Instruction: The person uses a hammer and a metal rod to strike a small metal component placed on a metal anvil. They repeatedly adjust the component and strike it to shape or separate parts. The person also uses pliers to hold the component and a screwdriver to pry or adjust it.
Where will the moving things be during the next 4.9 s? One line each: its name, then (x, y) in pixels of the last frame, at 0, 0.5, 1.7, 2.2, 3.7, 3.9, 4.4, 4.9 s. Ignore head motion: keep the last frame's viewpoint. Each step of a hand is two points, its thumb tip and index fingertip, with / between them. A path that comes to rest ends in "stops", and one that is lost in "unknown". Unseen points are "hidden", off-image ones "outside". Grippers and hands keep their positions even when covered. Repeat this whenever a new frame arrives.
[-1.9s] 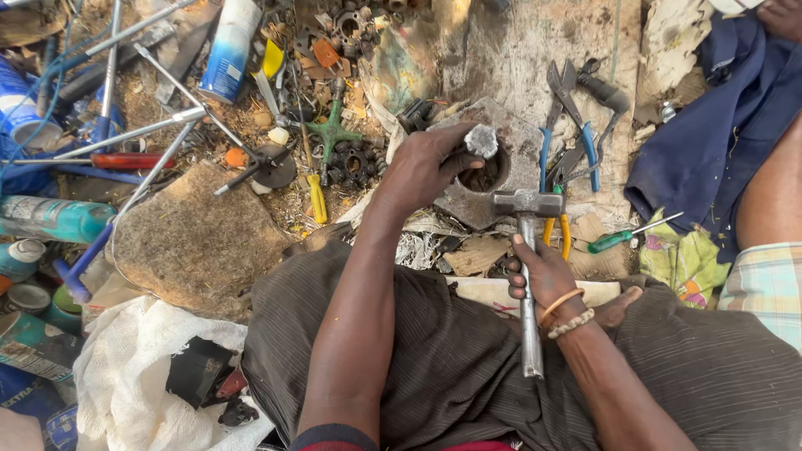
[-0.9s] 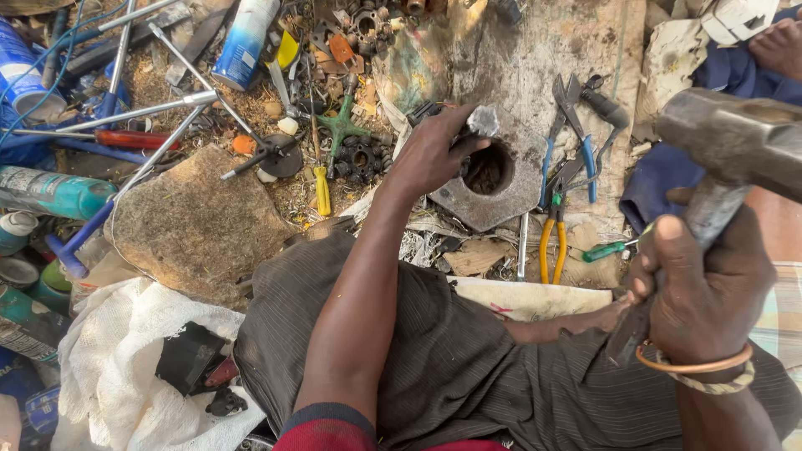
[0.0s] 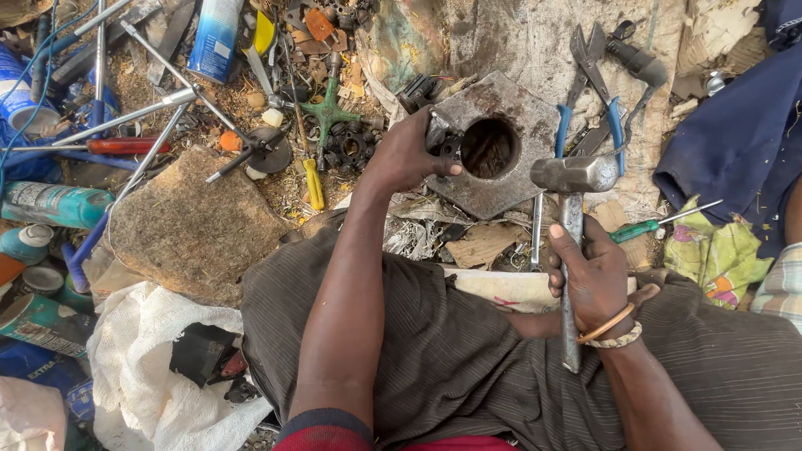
steel hammer: (571, 219) (567, 223) (554, 227) (703, 188) outside (749, 219) (555, 255) (522, 241)
metal rod punch: (437, 130) (448, 97) (446, 114) (465, 127) (455, 123) (464, 117) (377, 83) (374, 129)
small black component: (449, 149) (459, 150) hidden hidden hidden hidden (449, 143) (436, 136)
left hand: (460, 175)/(442, 121) (486, 104)/(479, 90) (459, 114)/(447, 137) (475, 128)/(464, 129) (471, 112)/(461, 126) (472, 114)/(462, 131) (422, 93)/(432, 106) (453, 146)/(421, 125)
right hand: (554, 229)/(551, 226) (551, 230)/(547, 230) (543, 237)/(537, 233) (679, 224)/(661, 192) (608, 84)/(624, 86) (695, 131)/(675, 129) (554, 242)/(539, 267) (505, 243)/(519, 237)

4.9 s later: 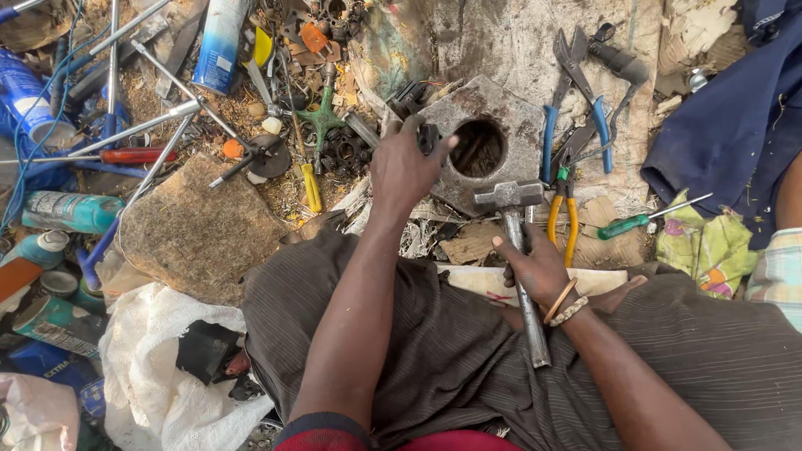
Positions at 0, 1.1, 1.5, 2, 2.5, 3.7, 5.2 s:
small black component: (427, 138) (561, 193) (586, 158) (557, 154) (616, 126) (571, 147) (368, 73)
left hand: (444, 147)/(414, 128) (554, 217)/(556, 177) (542, 169)/(542, 112) (524, 141)/(513, 118) (519, 129)/(521, 116) (437, 85)/(439, 80) (320, 66)/(346, 52)
right hand: (498, 239)/(513, 234) (543, 217)/(595, 168) (584, 174)/(616, 143) (563, 153)/(575, 134) (577, 146)/(629, 106) (562, 174)/(581, 125) (600, 218)/(636, 209)

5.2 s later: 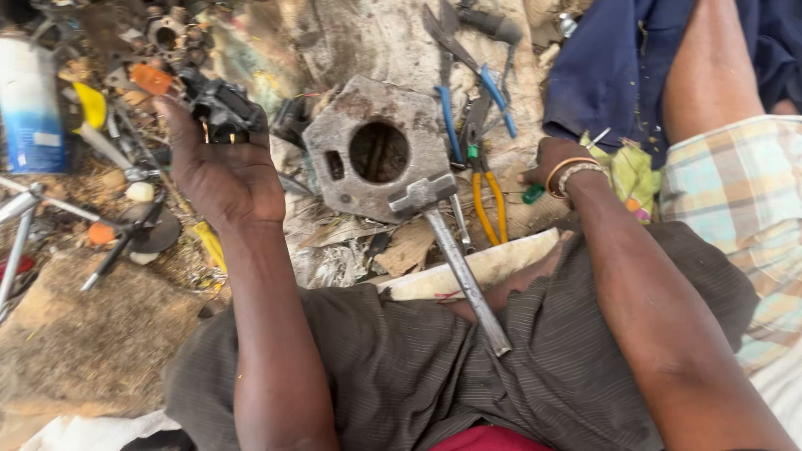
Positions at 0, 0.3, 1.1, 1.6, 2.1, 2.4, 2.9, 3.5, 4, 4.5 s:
small black component: (221, 106) outside (123, 161) (152, 157) (254, 137) (302, 155) (315, 140) (293, 140) (311, 133) (317, 149)
yellow-handled screwdriver: (205, 234) (205, 234) (205, 234) (205, 234) (451, 244) (438, 291) (422, 286) (398, 284) (416, 253) (427, 236)
left hand: (156, 116)/(188, 88) outside (46, 144)/(87, 135) (75, 140)/(106, 128) (205, 98)/(227, 101) (251, 118)/(281, 130) (270, 107)/(299, 112) (236, 132)/(278, 118) (269, 105)/(296, 117) (286, 118)/(316, 115)
right hand: (519, 174)/(547, 156) (508, 123)/(528, 119) (274, 253)/(279, 226) (235, 252)/(231, 210) (462, 278)/(470, 233) (464, 318)/(459, 274) (456, 320)/(457, 281) (422, 311)/(412, 267) (438, 289)/(435, 245) (475, 277)/(464, 236)

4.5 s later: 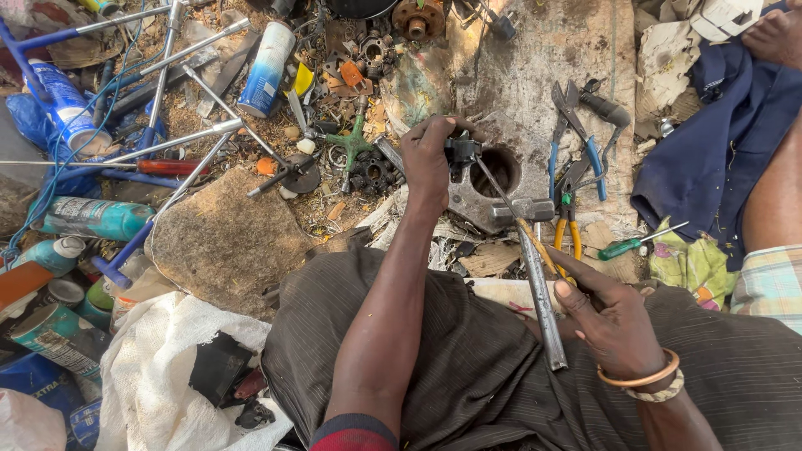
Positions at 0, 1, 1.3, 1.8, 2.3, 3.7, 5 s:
small black component: (461, 150) (436, 149) (455, 169) (460, 168) (461, 172) (543, 199) (462, 154)
yellow-handled screwdriver: (533, 238) (477, 253) (466, 233) (512, 221) (501, 241) (426, 233) (426, 233)
left hand: (450, 121)/(470, 126) (404, 135)/(424, 134) (415, 164)/(429, 158) (435, 149)/(455, 146) (430, 152)/(438, 141) (546, 186)/(553, 183) (457, 129)/(451, 126)
right hand: (564, 285)/(558, 254) (482, 301)/(487, 270) (466, 273)/(466, 240) (519, 269)/(525, 237) (513, 281)/(500, 279) (575, 210)/(557, 245) (534, 244)/(571, 224)

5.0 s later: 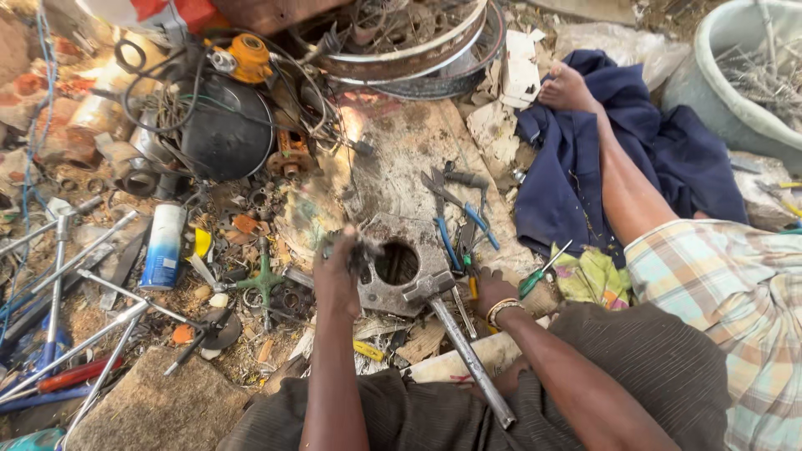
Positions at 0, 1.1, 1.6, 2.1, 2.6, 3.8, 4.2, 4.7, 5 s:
small black component: (362, 257) (366, 266) (368, 264) (368, 267) (336, 271) outside (280, 397) hidden hidden
yellow-handled pliers: (471, 278) (442, 331) (433, 326) (430, 339) (496, 367) (539, 264) (525, 255) (516, 258) (513, 254)
left hand: (348, 239)/(344, 237) (346, 232)/(361, 241) (353, 233)/(371, 235) (349, 242)/(359, 257) (340, 237)/(346, 246) outside (278, 395)/(250, 369) (439, 398)/(439, 372) (136, 284)/(109, 275)
right hand: (464, 304)/(487, 274) (444, 344)/(434, 341) (431, 341)/(424, 338) (428, 361)/(420, 357) (496, 405)/(479, 391) (530, 250)/(506, 247) (525, 254)/(506, 255) (518, 259)/(497, 258) (511, 253)/(495, 253)

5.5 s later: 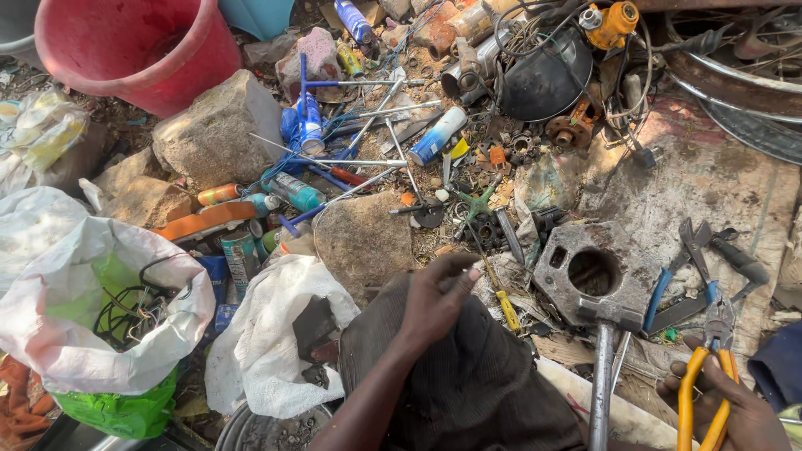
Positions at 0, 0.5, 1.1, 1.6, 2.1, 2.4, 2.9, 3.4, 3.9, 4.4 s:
steel hammer: (604, 353) (604, 353) (604, 353) (604, 353) (615, 339) (699, 358) (753, 391) stops
yellow-handled pliers: (712, 361) (762, 333) (682, 335) (796, 354) outside outside (792, 348) (734, 351) (701, 351) (701, 351)
left hand: (479, 268)/(477, 251) (479, 286)/(460, 282) (388, 447)/outside (590, 422)/(575, 404) (667, 392)/(650, 388) (771, 428)/(741, 427) (655, 400)/(632, 382) (533, 204)/(527, 196) (527, 200)/(520, 189) (472, 169)/(468, 160)
right hand: (715, 359)/(692, 347) (738, 342)/(735, 331) (662, 346)/(685, 315) (754, 352)/(801, 332) outside outside (753, 353)/(795, 341) (691, 354)/(747, 330) (728, 304)/(756, 292) (765, 386)/(793, 371)

